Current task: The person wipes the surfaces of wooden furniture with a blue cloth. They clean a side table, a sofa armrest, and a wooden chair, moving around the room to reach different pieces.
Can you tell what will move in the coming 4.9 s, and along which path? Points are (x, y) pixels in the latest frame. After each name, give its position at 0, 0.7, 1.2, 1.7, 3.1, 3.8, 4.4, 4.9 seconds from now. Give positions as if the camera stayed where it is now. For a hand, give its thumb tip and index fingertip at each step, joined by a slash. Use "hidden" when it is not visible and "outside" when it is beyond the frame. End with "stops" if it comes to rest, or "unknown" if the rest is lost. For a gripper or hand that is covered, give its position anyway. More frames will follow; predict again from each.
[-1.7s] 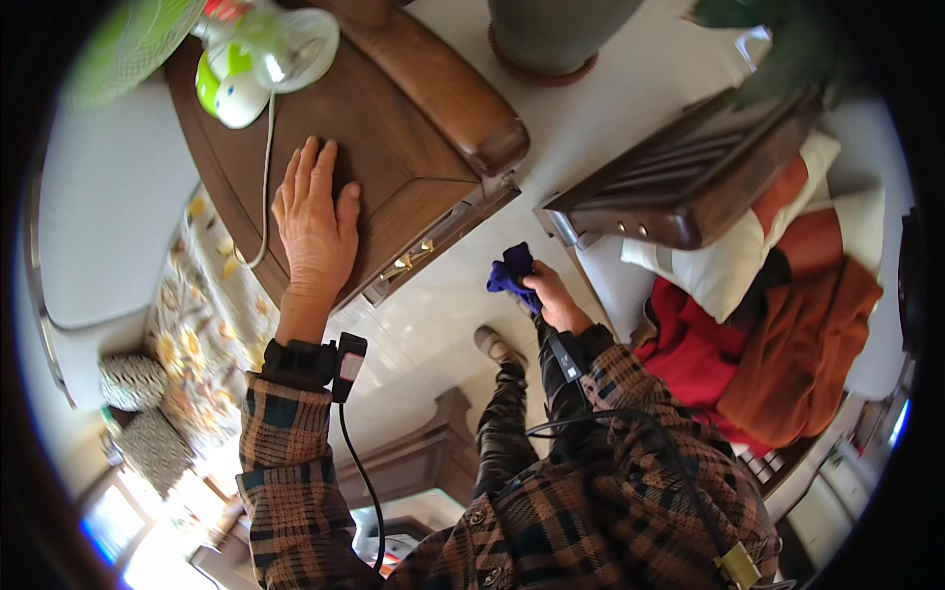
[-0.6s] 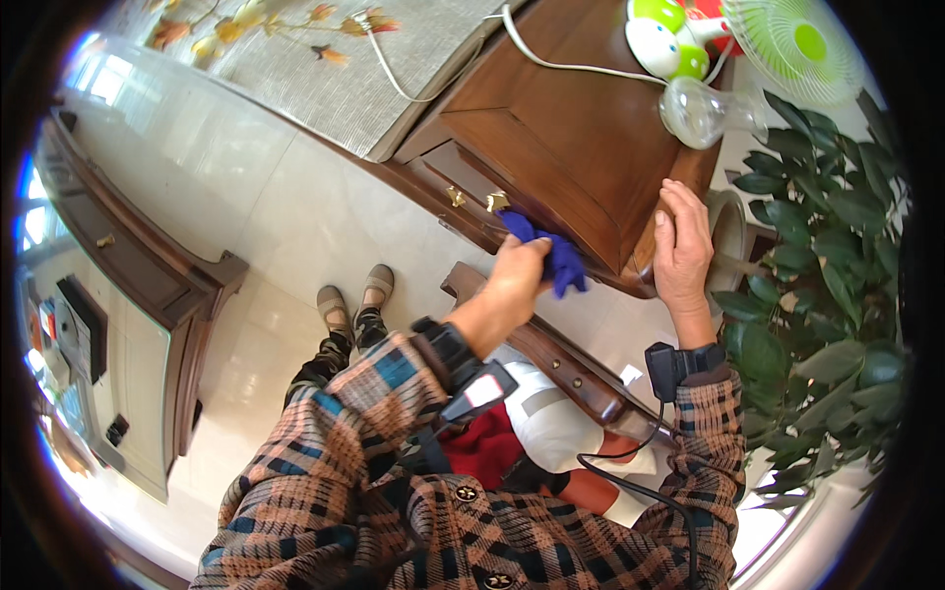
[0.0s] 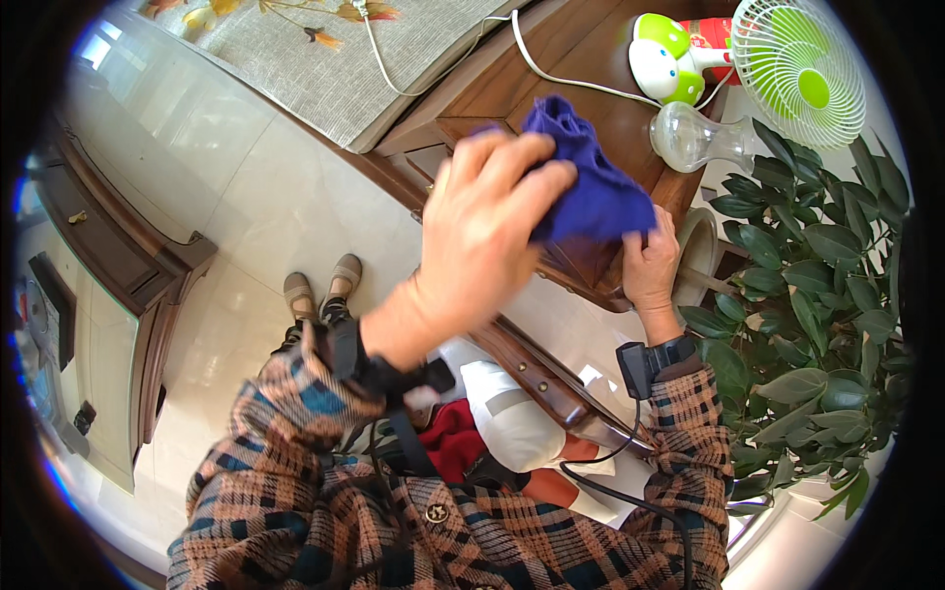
blue cleaning cloth: (585, 184) (490, 107) (444, 207) (453, 208) (519, 229) (417, 171) (495, 245) (530, 265)
left hand: (521, 222)/(550, 175) (471, 154)/(501, 124) (449, 229)/(438, 195) (443, 198)/(442, 194) (528, 266)/(530, 243) (397, 169)/(395, 158) (475, 224)/(481, 215) (502, 235)/(513, 228)

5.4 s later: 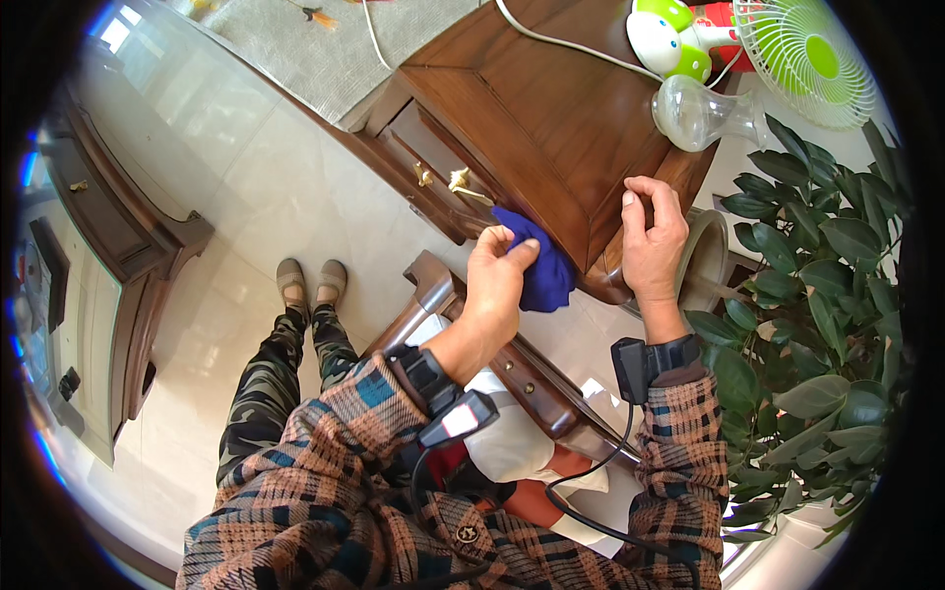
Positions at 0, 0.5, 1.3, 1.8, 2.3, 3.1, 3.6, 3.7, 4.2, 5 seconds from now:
blue cleaning cloth: (537, 263) (492, 190) (528, 267) (464, 225) (459, 215) (479, 232) (392, 150) (403, 148) (396, 157) (392, 145)
left hand: (529, 244)/(519, 239) (517, 222)/(505, 201) (516, 257)/(512, 244) (458, 213)/(461, 206) (444, 203)/(447, 195) (474, 225)/(476, 212) (393, 137)/(385, 130) (417, 156)/(395, 140) (397, 164)/(384, 145) (398, 167)/(388, 142)

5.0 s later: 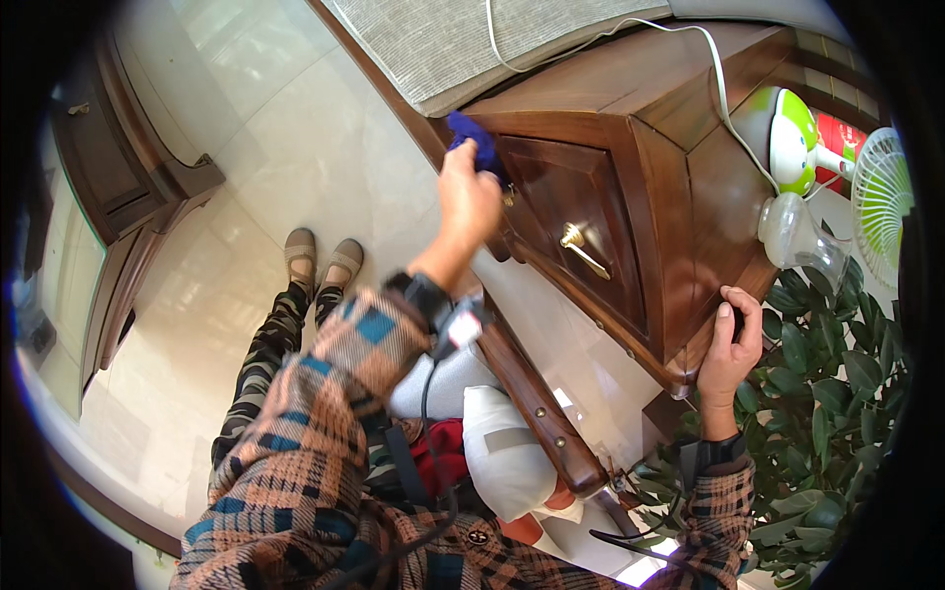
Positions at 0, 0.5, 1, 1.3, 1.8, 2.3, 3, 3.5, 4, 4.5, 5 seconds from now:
blue cleaning cloth: (475, 146) (510, 271) (461, 153) (481, 190) (516, 208) (450, 145) (451, 192) (483, 213) (449, 160) (459, 221) (465, 212)
left hand: (477, 174)/(469, 140) (502, 278)/(498, 249) (473, 171)/(459, 145) (494, 208)/(489, 178) (536, 254)/(519, 208) (457, 168)/(440, 140) (442, 187)/(443, 176) (495, 226)/(489, 219) (457, 178)/(452, 159) (460, 230)/(461, 217) (474, 215)/(465, 201)
right hand: (729, 306)/(729, 294) (730, 307)/(729, 296) (731, 309)/(732, 297) (731, 308)/(730, 295) (732, 306)/(730, 295) (735, 313)/(735, 300) (752, 325)/(756, 309) (752, 324)/(755, 312) (756, 332)/(764, 311) (761, 345)/(765, 325) (760, 358)/(768, 341)

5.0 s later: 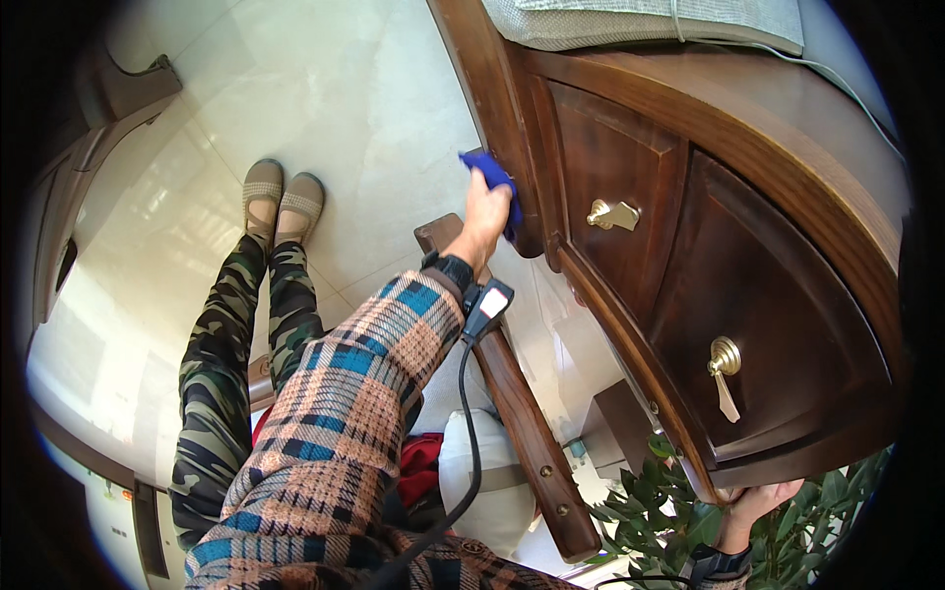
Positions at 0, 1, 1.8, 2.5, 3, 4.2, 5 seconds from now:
blue cleaning cloth: (495, 183) (500, 234) (481, 204) (484, 176) (471, 148) (496, 156) (479, 137)
left hand: (507, 190)/(497, 166) (506, 235)/(502, 215) (485, 207)/(489, 191) (491, 193)/(507, 185) (485, 169)/(498, 158) (500, 139)/(505, 139) (478, 117)/(480, 122)
right hand: (775, 463)/(786, 447) (781, 471)/(793, 455) (782, 450)/(792, 438) (786, 432)/(798, 419) (786, 437)/(798, 424) (782, 449)/(792, 430) (777, 444)/(777, 437)

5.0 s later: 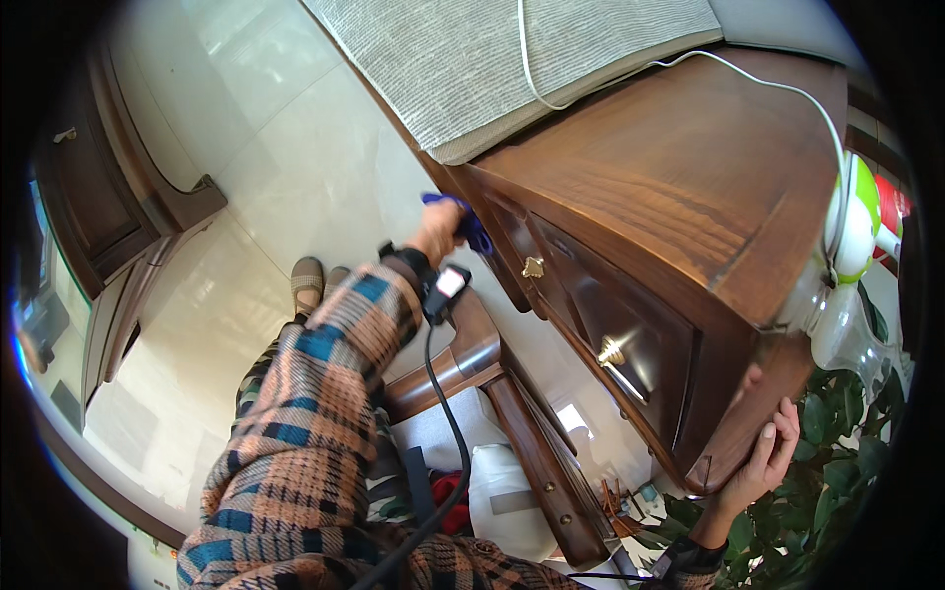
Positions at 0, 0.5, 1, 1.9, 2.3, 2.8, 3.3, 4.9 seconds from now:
blue cleaning cloth: (465, 221) (397, 135) (391, 118) (337, 162) (313, 26) (404, 134) (336, 47) (342, 68)
left hand: (460, 206)/(464, 209) (425, 135)/(409, 127) (412, 101)/(413, 114) (324, 158)/(341, 152) (312, 28)/(307, 23) (420, 153)/(398, 136) (340, 46)/(341, 49) (335, 55)/(340, 59)
right hand: (772, 428)/(771, 421) (772, 427)/(772, 421) (770, 436)/(778, 417) outside outside outside outside outside

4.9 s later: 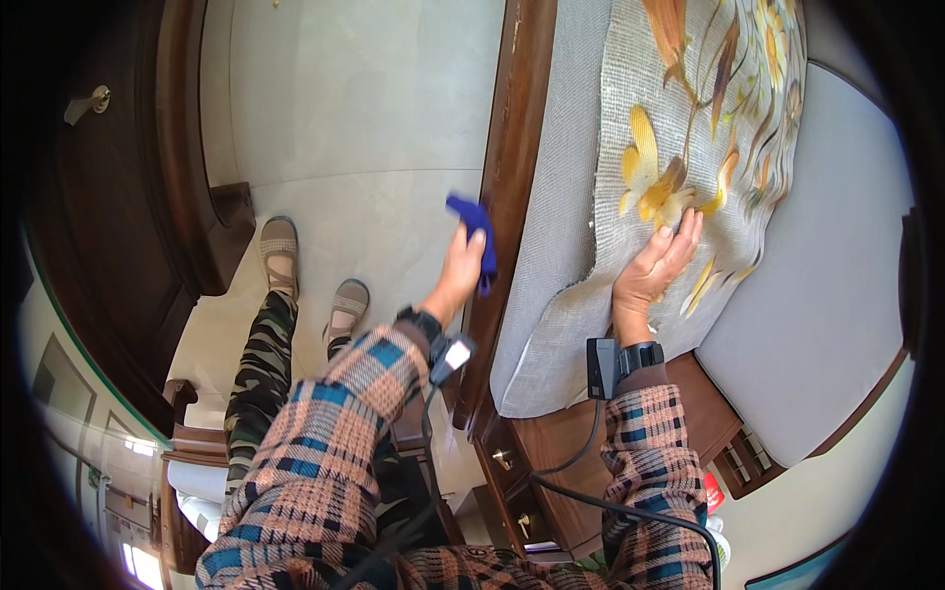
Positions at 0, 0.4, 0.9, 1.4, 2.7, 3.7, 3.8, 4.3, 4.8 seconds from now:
blue cleaning cloth: (475, 233) (508, 72) (503, 136) (506, 25) (502, 5) outside outside outside outside
left hand: (483, 226)/(473, 208) (514, 85)/(506, 70) (516, 153)/(497, 118) (517, 47)/(499, 31) (522, 23)/(506, 8) outside outside outside outside
right hand: (666, 227)/(691, 209) (660, 235)/(686, 217) (658, 241)/(685, 223) (657, 246)/(682, 229) (716, 167)/(734, 144) outside stops

